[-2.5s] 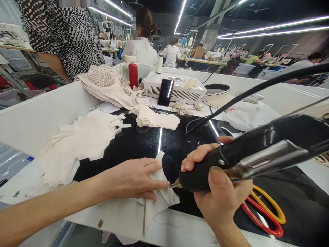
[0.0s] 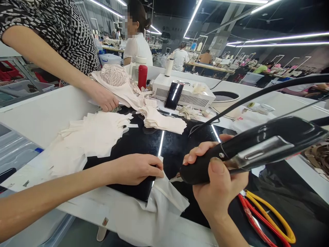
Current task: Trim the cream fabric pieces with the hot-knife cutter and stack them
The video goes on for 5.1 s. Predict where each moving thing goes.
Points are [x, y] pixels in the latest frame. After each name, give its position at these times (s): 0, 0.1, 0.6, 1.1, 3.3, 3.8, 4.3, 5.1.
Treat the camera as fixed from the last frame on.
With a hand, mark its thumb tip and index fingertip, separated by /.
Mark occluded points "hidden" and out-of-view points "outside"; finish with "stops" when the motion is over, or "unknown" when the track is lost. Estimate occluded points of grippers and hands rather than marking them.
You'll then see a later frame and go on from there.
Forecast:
black hot-knife cutter: [252, 150] [251, 150] [238, 141] [230, 135] hidden [251, 125] [251, 125] hidden
cream fabric piece: [162, 202] [163, 203] [159, 203] [157, 202] [168, 217] [150, 197] [180, 129] [165, 119]
left hand: [148, 170]/[163, 180] [146, 171]/[162, 180] [147, 173]/[162, 180] [149, 174]/[165, 180] [175, 172]/[162, 161] [158, 146]/[149, 156] [158, 114]/[150, 118] [148, 123]/[150, 121]
right hand: [208, 153]/[221, 138] [208, 154]/[221, 139] [201, 145]/[215, 133] [195, 139]/[209, 128] unknown

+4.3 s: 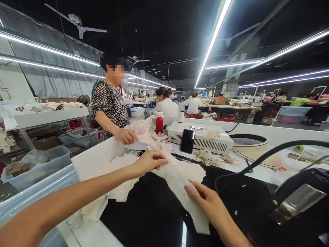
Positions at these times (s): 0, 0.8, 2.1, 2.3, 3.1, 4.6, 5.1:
cream fabric piece: [180, 180] [177, 166] [180, 171] stops
cream fabric piece: hidden hidden [120, 180] [120, 178] [150, 185] [148, 213] [158, 211]
left hand: [172, 160]/[166, 163] [165, 166]/[167, 165] [125, 161]/[122, 162] [125, 157]/[121, 159] [150, 170]/[147, 172] [159, 193]/[154, 198] [166, 186]/[157, 197]
right hand: [185, 183]/[184, 188] [197, 176]/[189, 172] [198, 177]/[190, 172] [197, 177]/[189, 173] [172, 186]/[158, 191] unknown

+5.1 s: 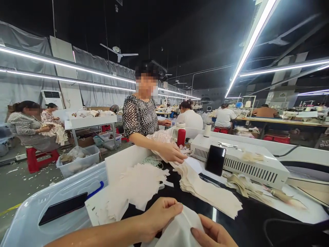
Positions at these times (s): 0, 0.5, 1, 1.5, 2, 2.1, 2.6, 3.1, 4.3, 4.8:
cream fabric piece: [177, 231] [171, 236] [171, 232] [171, 230] [167, 236] [167, 235] [169, 241] [169, 241] [168, 240] [166, 244]
left hand: [188, 205]/[176, 215] [183, 206]/[168, 216] [181, 200]/[169, 215] [178, 198]/[169, 213] [177, 209]/[170, 217] [175, 210]/[169, 217] [170, 213]/[165, 218] [172, 213]/[168, 219] [170, 213]/[168, 220] [165, 216]/[161, 218]

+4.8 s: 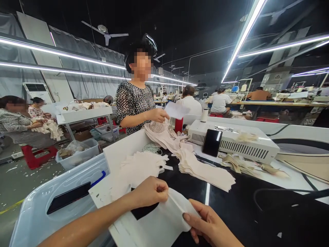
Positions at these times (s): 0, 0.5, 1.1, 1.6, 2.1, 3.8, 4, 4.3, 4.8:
black hot-knife cutter: hidden hidden hidden hidden hidden outside outside [323, 207] [318, 204]
cream fabric piece: [167, 218] [167, 219] [167, 219] [168, 219] [182, 228] outside outside outside outside
left hand: [165, 196]/[162, 198] [171, 194]/[166, 199] [166, 196]/[161, 198] [168, 197]/[163, 198] [184, 213]/[176, 217] outside outside outside outside
right hand: [182, 213]/[181, 220] [182, 211]/[180, 217] [182, 214]/[180, 221] [183, 222]/[180, 228] [189, 202]/[182, 202] outside [318, 217]/outside [268, 191]/[307, 200] [275, 193]/[298, 181]

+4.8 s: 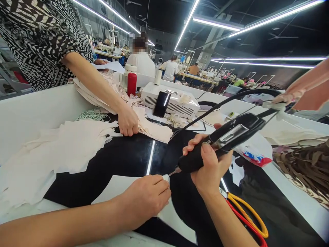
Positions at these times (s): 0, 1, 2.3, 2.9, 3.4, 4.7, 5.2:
cream fabric piece: [162, 204] [156, 202] [154, 201] [154, 201] [154, 201] [157, 209] [158, 209]
left hand: [166, 195]/[166, 198] [161, 185]/[162, 180] [159, 186]/[164, 177] [159, 186]/[164, 179] [159, 186]/[163, 179] [159, 192]/[159, 198] [161, 193]/[163, 194]
right hand: [201, 141]/[213, 128] [198, 139]/[208, 126] [205, 142]/[211, 131] [209, 142]/[214, 131] [205, 142]/[210, 133] [197, 146]/[205, 134] [198, 144]/[205, 133]

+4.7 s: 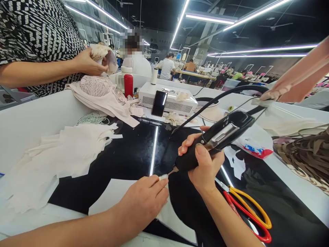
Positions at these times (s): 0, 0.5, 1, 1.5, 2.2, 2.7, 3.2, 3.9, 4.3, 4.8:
black hot-knife cutter: [216, 139] [216, 140] [215, 140] [216, 140] [211, 142] [209, 144] [222, 150] [246, 161] stops
cream fabric piece: [160, 207] [161, 207] [161, 207] [162, 207] [162, 209] [127, 190] [153, 179] [133, 180] [132, 177] [132, 177]
left hand: [161, 191]/[162, 196] [164, 192]/[165, 192] [164, 191]/[165, 193] [164, 190]/[163, 194] [161, 187]/[165, 191] [171, 187]/[167, 185] [157, 174]/[156, 169] [174, 214]/[179, 199] [173, 213]/[176, 196] [172, 210]/[175, 195]
right hand: [195, 143]/[202, 130] [195, 141]/[202, 129] [195, 143]/[203, 131] [194, 143]/[203, 131] [189, 145]/[198, 133] [187, 144]/[196, 134] unknown

